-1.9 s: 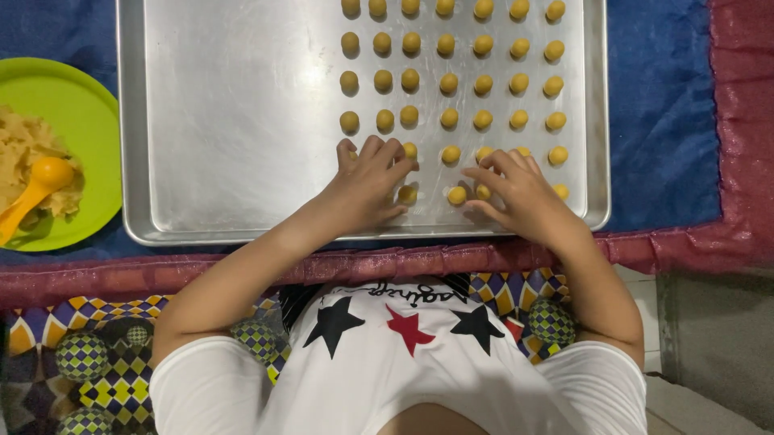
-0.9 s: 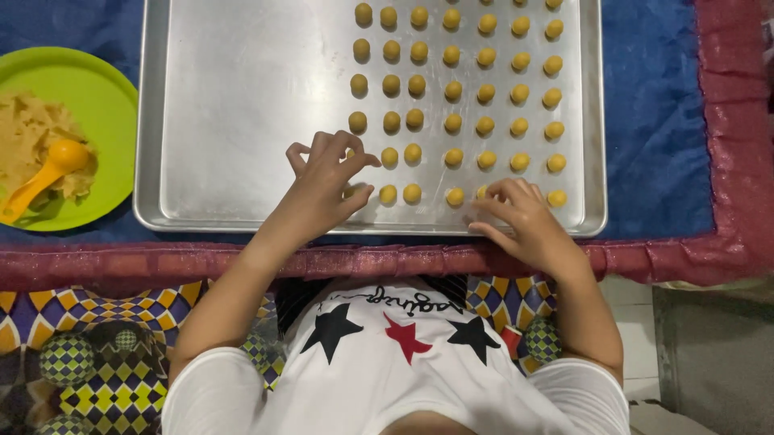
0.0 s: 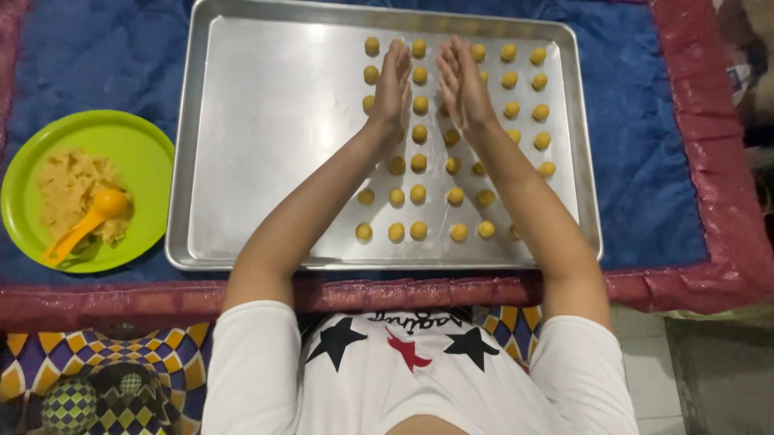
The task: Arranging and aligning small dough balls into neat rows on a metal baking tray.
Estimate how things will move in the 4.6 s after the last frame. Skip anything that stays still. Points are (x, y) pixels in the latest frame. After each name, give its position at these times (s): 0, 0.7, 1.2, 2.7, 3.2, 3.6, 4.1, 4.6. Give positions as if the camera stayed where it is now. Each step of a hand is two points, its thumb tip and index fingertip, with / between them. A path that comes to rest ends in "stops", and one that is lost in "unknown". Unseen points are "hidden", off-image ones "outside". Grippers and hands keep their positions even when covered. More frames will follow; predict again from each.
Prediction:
yellow dough ball: (458, 232) (458, 232) (458, 232) (458, 232) (458, 232) (458, 232) (451, 206) (499, 224)
left hand: (394, 52)/(406, 46) (412, 32)/(414, 22) (430, 33)/(430, 26) (428, 111)/(430, 107) (438, 119)/(437, 123) (430, 130)/(428, 133) (439, 165)/(431, 163) (402, 140)/(406, 124)
right hand: (469, 49)/(451, 36) (478, 17)/(461, 1) (520, 51)/(490, 40) (494, 108)/(468, 96) (459, 139)/(455, 121) (498, 127)/(480, 114) (471, 178)/(465, 157) (510, 167)/(502, 135)

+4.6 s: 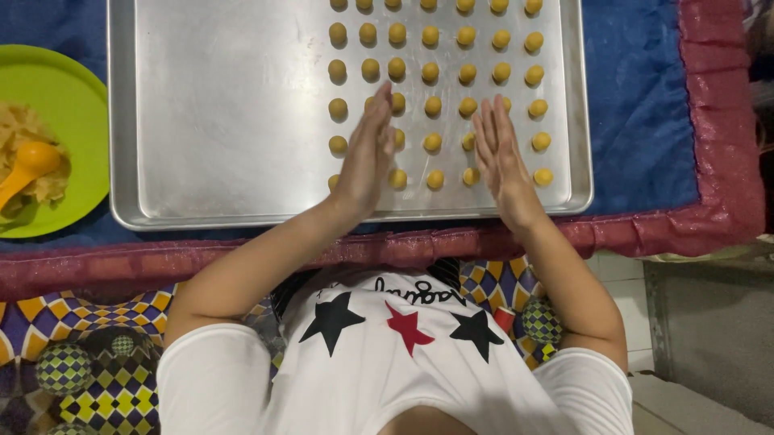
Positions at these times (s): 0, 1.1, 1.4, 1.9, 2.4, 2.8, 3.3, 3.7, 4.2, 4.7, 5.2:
metal baking tray: (347, 85) (374, 90) (380, 92) (413, 91) (423, 90) stops
yellow dough ball: (339, 2) (339, 2) (339, 2) (339, 2) (367, 3) (381, 3) (395, 4) (394, 12) stops
yellow dough ball: (364, 2) (364, 2) (364, 2) (364, 2) (364, 2) (395, 5) (420, 8) (434, 9) (424, 14) stops
yellow dough ball: (368, 34) (368, 34) (368, 34) (368, 34) (368, 34) (368, 34) (368, 34) (368, 34) (368, 34) (443, 48) (436, 54)
yellow dough ball: (370, 69) (370, 69) (370, 69) (370, 69) (370, 69) (370, 69) (370, 69) (370, 69) (370, 69) (444, 85) (435, 92)
left hand: (382, 101)/(389, 81) (167, 76)/(149, 58) (157, 69)/(139, 65) (193, 80)/(177, 67) outside outside outside outside outside (423, 27)/(421, 42) (417, 27)/(420, 41)
right hand: (505, 134)/(498, 94) (432, 232)/(427, 226) (422, 229)/(430, 237) (457, 229)/(462, 234) outside outside outside outside/(419, 2) outside (463, 39)/(448, 40) (453, 38)/(442, 41)

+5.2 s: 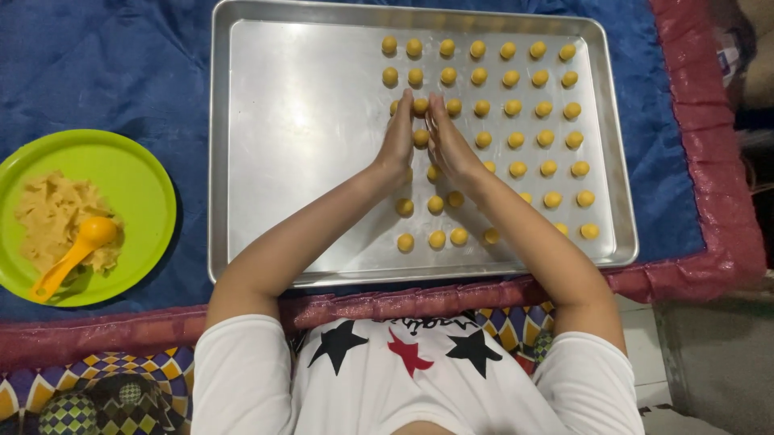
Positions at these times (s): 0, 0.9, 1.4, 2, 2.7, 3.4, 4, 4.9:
yellow dough ball: (433, 173) (433, 173) (425, 166) (420, 160) stops
yellow dough ball: (435, 205) (435, 205) (424, 199) (420, 192) stops
yellow dough ball: (437, 239) (437, 239) (437, 239) (437, 239) (437, 239) (431, 223) (425, 219) (420, 236)
left hand: (405, 82)/(410, 92) (405, 122)/(419, 124) (411, 154)/(414, 156) (404, 150)/(409, 149) (392, 149)/(403, 145) (413, 201)/(420, 157) (408, 201)/(420, 152) (399, 202)/(414, 180)
right hand: (438, 89)/(430, 91) (486, 127)/(460, 115) (444, 160)/(437, 141) (441, 155)/(431, 136) (448, 180)/(442, 142) (438, 234)/(439, 219) (431, 234)/(427, 213) (469, 227)/(467, 205)

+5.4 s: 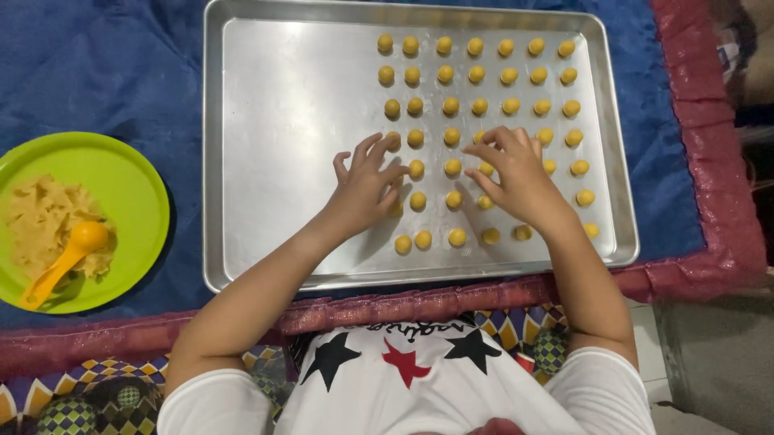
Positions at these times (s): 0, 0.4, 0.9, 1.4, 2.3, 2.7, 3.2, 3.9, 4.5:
left hand: (394, 188)/(406, 177) (410, 177)/(411, 165) (406, 177)/(404, 165) (404, 213)/(409, 194) (404, 147)/(402, 137) (378, 76)/(383, 50) (379, 54)/(378, 34) (362, 71)/(357, 22) (359, 141)/(358, 101)
right hand: (470, 173)/(466, 156) (449, 160)/(444, 150) (450, 178)/(453, 169) (449, 200)/(448, 190) (453, 151)/(458, 128) (458, 147)/(459, 116) (445, 148)/(441, 118) (432, 127)/(427, 105) (390, 85)/(393, 76)

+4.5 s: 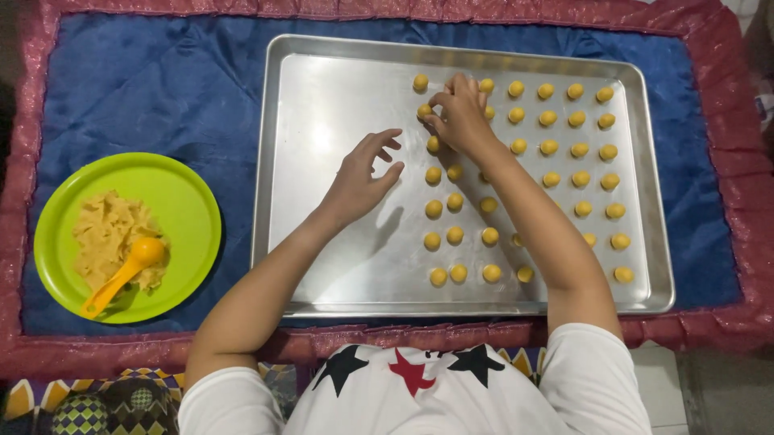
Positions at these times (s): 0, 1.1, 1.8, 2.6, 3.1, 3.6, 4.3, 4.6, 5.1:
yellow dough ball: (433, 144) (427, 141) (423, 142) (420, 139) (414, 134) stops
yellow dough ball: (433, 175) (433, 175) (433, 175) (433, 175) (433, 175) (428, 173) (417, 167) stops
left hand: (400, 170)/(401, 133) (404, 171)/(403, 143) (401, 176)/(405, 147) (401, 178)/(406, 149) stops
right hand: (429, 118)/(432, 110) (431, 156)/(435, 140) (441, 112)/(442, 100) (433, 148)/(431, 137) (431, 143)/(426, 124) (435, 186)/(445, 175) (440, 194)/(442, 178) (441, 223)/(444, 209) (428, 216)/(428, 206)

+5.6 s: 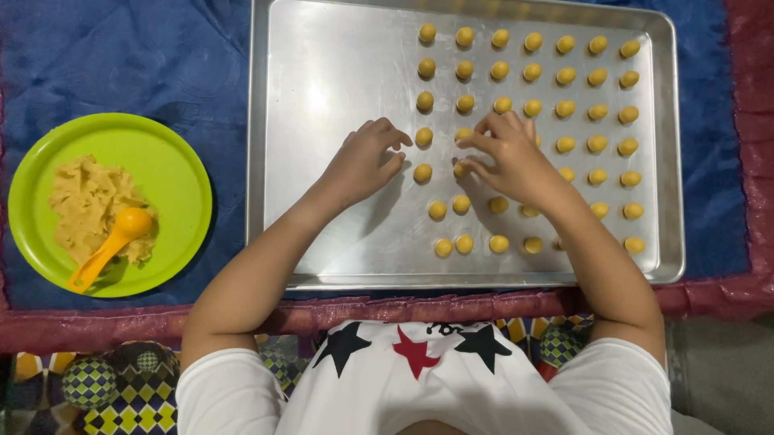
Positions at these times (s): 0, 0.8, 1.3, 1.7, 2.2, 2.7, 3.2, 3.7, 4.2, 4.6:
yellow dough ball: (423, 137) (423, 137) (423, 137) (423, 137) (415, 123) stops
yellow dough ball: (422, 173) (417, 162) (411, 159) (411, 159) (411, 159) (411, 159) (409, 156) (417, 153) stops
yellow dough ball: (437, 210) (437, 210) (437, 210) (437, 210) (437, 210) (437, 210) (437, 210) (431, 198) (427, 194) (423, 192)
yellow dough ball: (463, 137) (463, 137) (463, 137) (463, 137) (452, 125) stops
yellow dough ball: (461, 169) (457, 161) (451, 158) (451, 158) (451, 158) (451, 158) (449, 158) hidden hidden hidden
left hand: (400, 156)/(407, 143) (408, 173)/(408, 157) (391, 137)/(392, 125) (405, 136)/(404, 112) (404, 135)/(404, 112) (401, 135)/(403, 115) (404, 167)/(407, 147) (378, 142)/(386, 105) (379, 169)/(390, 161) (393, 194)/(400, 188)
right hand: (466, 162)/(462, 149) (461, 176)/(461, 156) (528, 109)/(523, 87) (481, 122)/(472, 106) (460, 134)/(454, 109) (460, 139)/(455, 122) (452, 167)/(458, 155) (444, 207)/(438, 194) (429, 202)/(436, 194) (426, 199)/(430, 193)

